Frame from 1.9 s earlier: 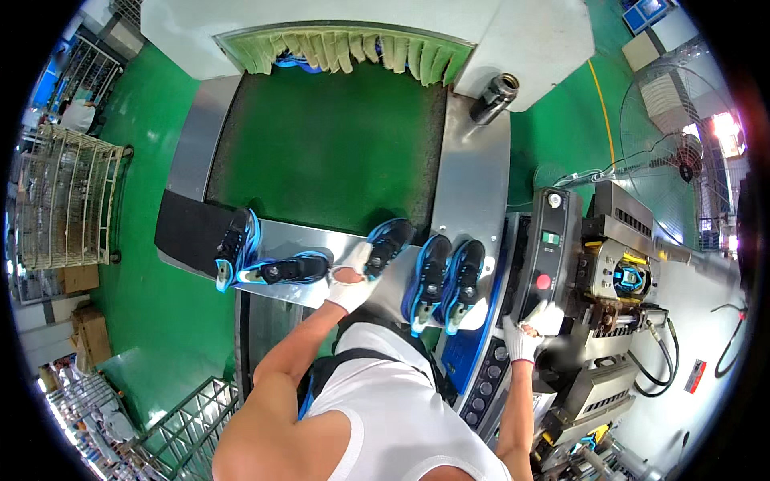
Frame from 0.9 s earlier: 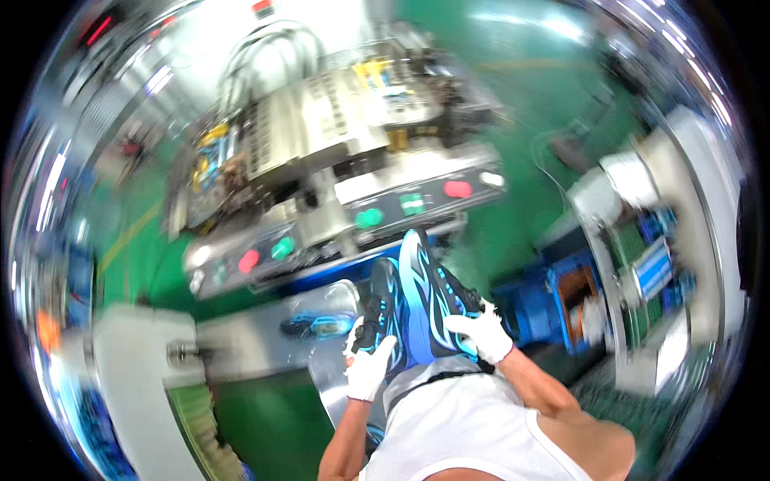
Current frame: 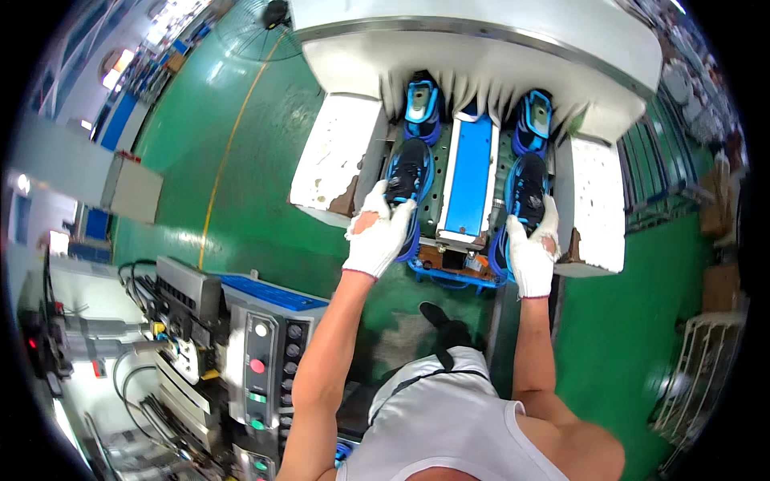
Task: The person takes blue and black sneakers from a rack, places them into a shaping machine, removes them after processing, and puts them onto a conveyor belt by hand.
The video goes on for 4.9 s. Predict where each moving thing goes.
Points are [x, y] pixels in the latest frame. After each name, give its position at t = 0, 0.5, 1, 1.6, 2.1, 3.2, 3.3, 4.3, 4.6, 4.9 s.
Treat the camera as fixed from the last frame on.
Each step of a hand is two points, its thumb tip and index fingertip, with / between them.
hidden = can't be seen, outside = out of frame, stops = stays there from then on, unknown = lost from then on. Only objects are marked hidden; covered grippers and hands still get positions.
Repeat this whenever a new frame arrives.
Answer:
blue and black sneaker: [408, 186] [314, 237] stops
blue and black sneaker: [526, 204] [456, 220] stops
blue and black sneaker: [166, 312] [166, 312] [166, 312] [166, 312] [166, 312] [195, 317] [195, 319] outside [348, 467] [344, 467]
blue and black sneaker: outside outside outside outside outside [271, 340] [271, 342] [200, 288] [175, 312] [175, 312]
left hand: [410, 204]/[383, 183] [345, 328]/[325, 311] outside outside outside [192, 313]/[189, 321] [188, 315]/[188, 323] [363, 477]/outside [346, 452]/[356, 467] outside
right hand: [517, 218]/[551, 197] [358, 321]/[349, 280] [353, 420]/[342, 409] [338, 418]/[331, 402] outside [311, 358]/[316, 344] [307, 356]/[314, 344] [196, 299]/[195, 285] [231, 378]/[204, 365] [289, 379]/[252, 377]

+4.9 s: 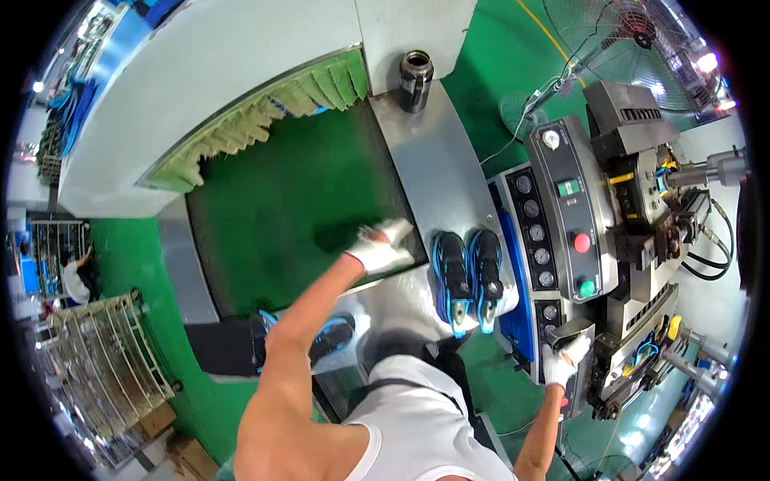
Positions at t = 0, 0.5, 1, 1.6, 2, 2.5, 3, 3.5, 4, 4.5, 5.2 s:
blue and black sneaker: [451, 279] [451, 279] [451, 279] [451, 279] [451, 279] [451, 279] [451, 279] [451, 279] [451, 279] [451, 279] [489, 359]
blue and black sneaker: [303, 109] [295, 115] [315, 211] [505, 345] [629, 360] [621, 362] [663, 242] [622, 186] [656, 189] stops
blue and black sneaker: [663, 179] [663, 179] [663, 179] [663, 179] [663, 179] [633, 181] [626, 217] [407, 294] [394, 293] [383, 289] [472, 328]
left hand: [403, 249]/[401, 218] [287, 106]/[286, 95] [315, 222]/[303, 202] [478, 297]/[507, 279] [636, 227]/[647, 213] [636, 182]/[641, 154] [587, 216]/[591, 175] [388, 310]/[363, 293] [408, 310]/[375, 305] [393, 305]/[368, 302] [422, 345]/[405, 325]
right hand: [547, 348]/[584, 335] [498, 421]/[523, 418] [484, 387]/[507, 382] [515, 354]/[508, 335] [598, 393]/[613, 352] [592, 403]/[599, 376] [653, 259]/[652, 250] [613, 169]/[617, 173] [620, 219]/[639, 204] [476, 307]/[507, 269] [467, 379]/[481, 368]

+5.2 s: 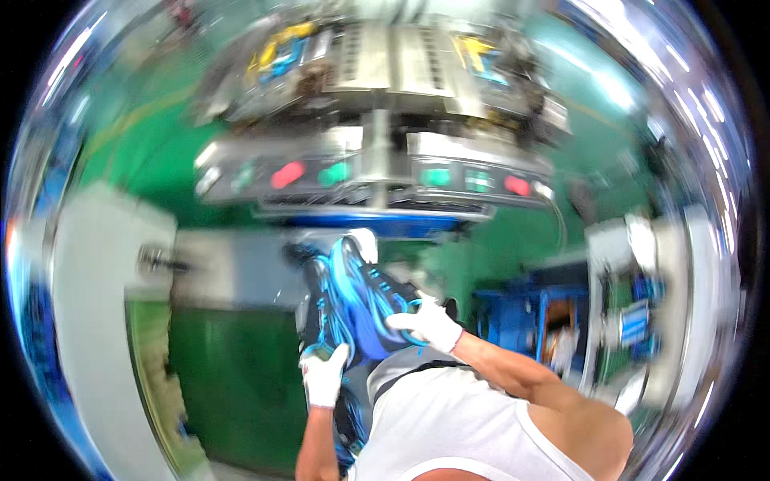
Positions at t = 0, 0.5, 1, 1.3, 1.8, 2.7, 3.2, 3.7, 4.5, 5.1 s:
blue and black sneaker: [379, 295] [602, 337] [624, 361] [624, 362] [638, 341] hidden hidden hidden hidden hidden
blue and black sneaker: [491, 70] [491, 70] [491, 70] [491, 70] [491, 70] [491, 70] [491, 70] [491, 70] [472, 95] [486, 105]
blue and black sneaker: hidden hidden hidden hidden hidden [194, 428] [197, 420] [276, 320] [536, 234] [530, 126]
blue and black sneaker: [327, 307] [595, 301] [647, 296] [656, 291] [638, 282] hidden hidden hidden hidden hidden
left hand: [346, 349]/[329, 353] [555, 315]/[542, 287] [615, 292]/[619, 272] [620, 303]/[624, 281] [520, 289]/[514, 273] [191, 425]/[191, 429] [209, 424]/[207, 428] [315, 328]/[303, 323] [484, 94]/[459, 81] [468, 122]/[453, 92]
right hand: [391, 323]/[402, 298] [587, 353]/[587, 357] [620, 360]/[622, 375] [625, 360]/[627, 376] [567, 276]/[577, 252] [526, 277]/[529, 273] [432, 281]/[425, 265] [318, 329]/[305, 310] [540, 270]/[546, 275] [537, 141]/[533, 142]

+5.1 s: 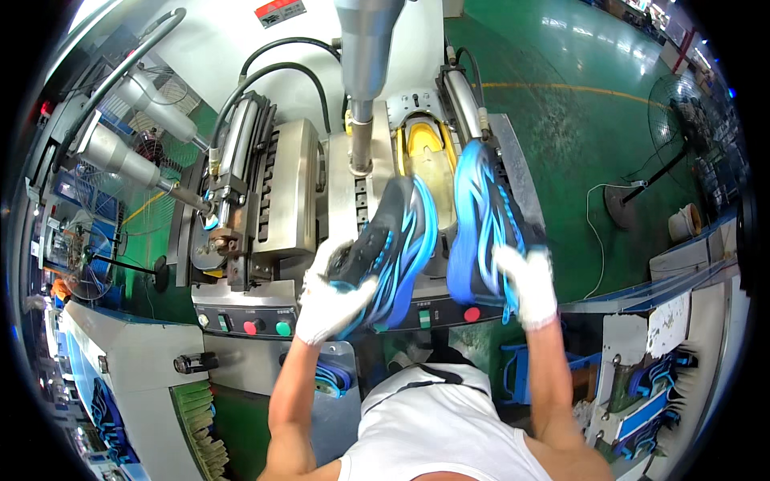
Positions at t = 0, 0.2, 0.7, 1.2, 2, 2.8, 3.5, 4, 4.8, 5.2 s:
blue and black sneaker: [391, 255] [339, 365] [304, 407] [308, 396] stops
blue and black sneaker: [212, 216] [212, 216] [212, 216] [212, 216] [212, 216] [212, 216] [245, 209] [199, 327] [303, 424] [308, 421]
blue and black sneaker: [487, 228] [430, 168] [442, 162] [463, 147] stops
blue and black sneaker: hidden hidden hidden [207, 417] [220, 411] [255, 408] [352, 272] [234, 250] [261, 185] [259, 176]
left hand: [372, 282]/[352, 241] [331, 390]/[312, 360] [312, 408]/[294, 412] [322, 405]/[302, 394] [220, 417]/[218, 415] [251, 403]/[234, 376] [249, 200]/[232, 189] [213, 343]/[193, 335] [329, 423]/[315, 436] [335, 419]/[336, 427]
right hand: [496, 253]/[497, 247] [439, 165]/[446, 162] [433, 156]/[448, 145] [411, 312]/[393, 277] [478, 377]/[491, 354] [288, 394]/[275, 401] [381, 324]/[382, 270] [252, 250]/[254, 241] [245, 188]/[251, 184] [324, 317]/[293, 298]

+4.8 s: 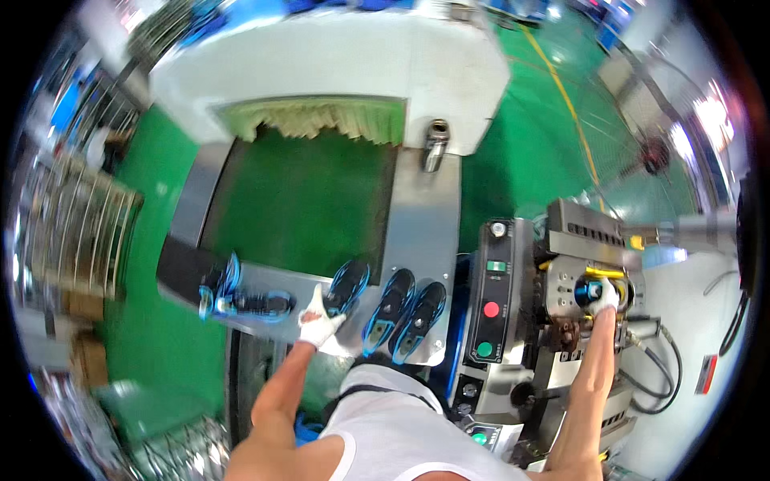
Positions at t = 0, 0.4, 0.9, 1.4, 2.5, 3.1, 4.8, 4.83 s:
blue and black sneaker: [389, 310] [389, 310] [390, 311] [383, 392] outside outside stops
blue and black sneaker: [344, 292] [343, 291] [304, 275] [373, 350] outside outside stops
left hand: [341, 319]/[321, 292] [344, 322]/[329, 312] [308, 298]/[299, 292] [334, 353]/[325, 333] outside outside [276, 195]/[274, 190] [278, 203]/[276, 198]
right hand: [601, 275]/[600, 277] [474, 351]/[503, 328] [379, 327]/[403, 327] [367, 406]/[362, 404] outside outside [364, 365]/[387, 359] [359, 359]/[385, 351]

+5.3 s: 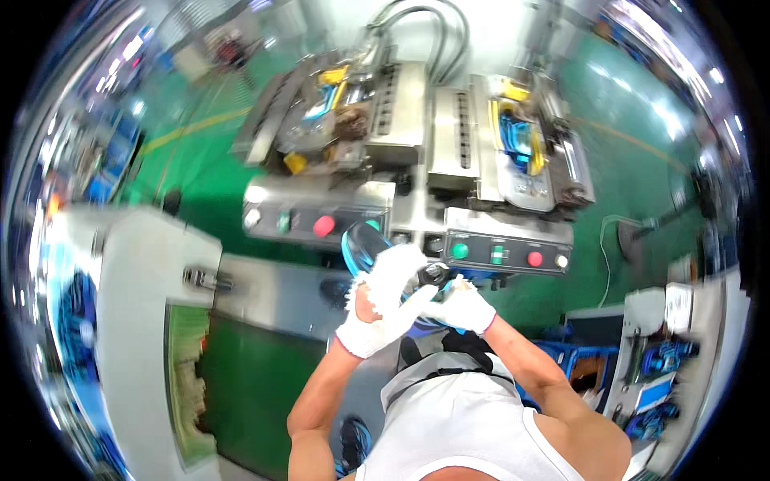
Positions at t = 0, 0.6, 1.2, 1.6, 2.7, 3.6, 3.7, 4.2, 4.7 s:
blue and black sneaker: [517, 138] [514, 140] [492, 185] [329, 373] [340, 327] stops
blue and black sneaker: [322, 102] [322, 102] [322, 102] [322, 102] [322, 102] [322, 102] [322, 102] [322, 102] [341, 113]
blue and black sneaker: [391, 277] [599, 266] [549, 159] [521, 145] hidden hidden hidden [538, 115] [538, 115]
blue and black sneaker: hidden hidden hidden hidden hidden [279, 377] [289, 369] [404, 253] [479, 192]
left hand: [427, 292]/[424, 261] [516, 149]/[495, 139] [468, 229]/[460, 200] [333, 385]/[319, 394] [183, 348]/[179, 346] [287, 378]/[271, 378] [298, 374]/[281, 371] [322, 216]/[317, 190] [346, 126]/[327, 108]
right hand: [421, 306]/[426, 294] [576, 322]/[571, 320] [558, 167]/[557, 170] [512, 142]/[517, 147] [547, 300]/[553, 267] [472, 321]/[470, 309] [427, 314]/[428, 299] [420, 254]/[405, 243] [521, 215]/[495, 189]

